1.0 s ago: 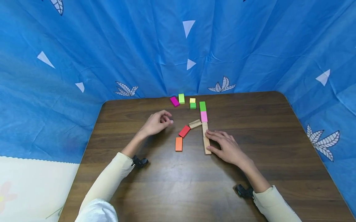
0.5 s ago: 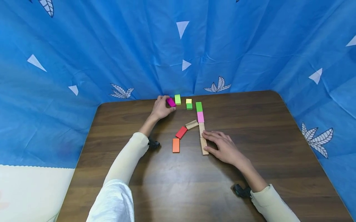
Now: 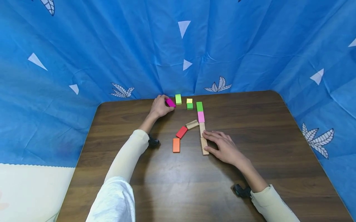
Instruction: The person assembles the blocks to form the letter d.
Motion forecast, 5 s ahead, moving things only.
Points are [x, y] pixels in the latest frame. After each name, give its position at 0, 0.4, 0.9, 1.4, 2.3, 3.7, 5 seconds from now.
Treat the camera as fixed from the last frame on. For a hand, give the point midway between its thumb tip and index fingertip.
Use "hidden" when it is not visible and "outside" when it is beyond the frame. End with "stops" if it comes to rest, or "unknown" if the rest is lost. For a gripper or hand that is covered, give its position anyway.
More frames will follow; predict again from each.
magenta rectangular block: [171, 103] [167, 113] [170, 130] [169, 147] [177, 161] [180, 161] [181, 159]
left hand: [170, 103] [166, 114] [170, 132] [169, 150] [178, 165] [179, 177] [180, 172]

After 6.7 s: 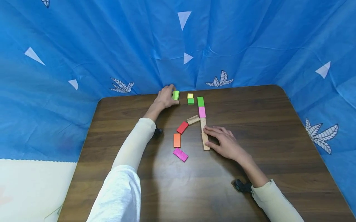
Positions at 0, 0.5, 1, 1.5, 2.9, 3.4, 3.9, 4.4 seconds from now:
lime green rectangular block: [176, 95] [176, 101] [190, 131] [196, 157] [196, 158] stops
left hand: [177, 95] [178, 102] [191, 133] [196, 159] [191, 176] [191, 175] [189, 175] [185, 157]

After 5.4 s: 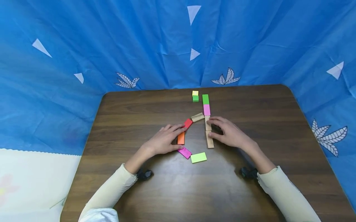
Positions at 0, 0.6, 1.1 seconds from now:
right hand: [208, 129] [199, 94] [194, 97]

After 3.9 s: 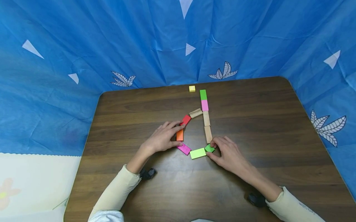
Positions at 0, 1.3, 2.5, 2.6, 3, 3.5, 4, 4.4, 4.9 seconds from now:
small yellow cube: [192, 89] [192, 89] [192, 89] [192, 89] [190, 89] [192, 91] [204, 114] [216, 134] [219, 146]
right hand: [209, 152] [209, 152] [194, 90] [193, 88] [191, 89] [192, 91] [204, 116] [215, 137] [219, 149]

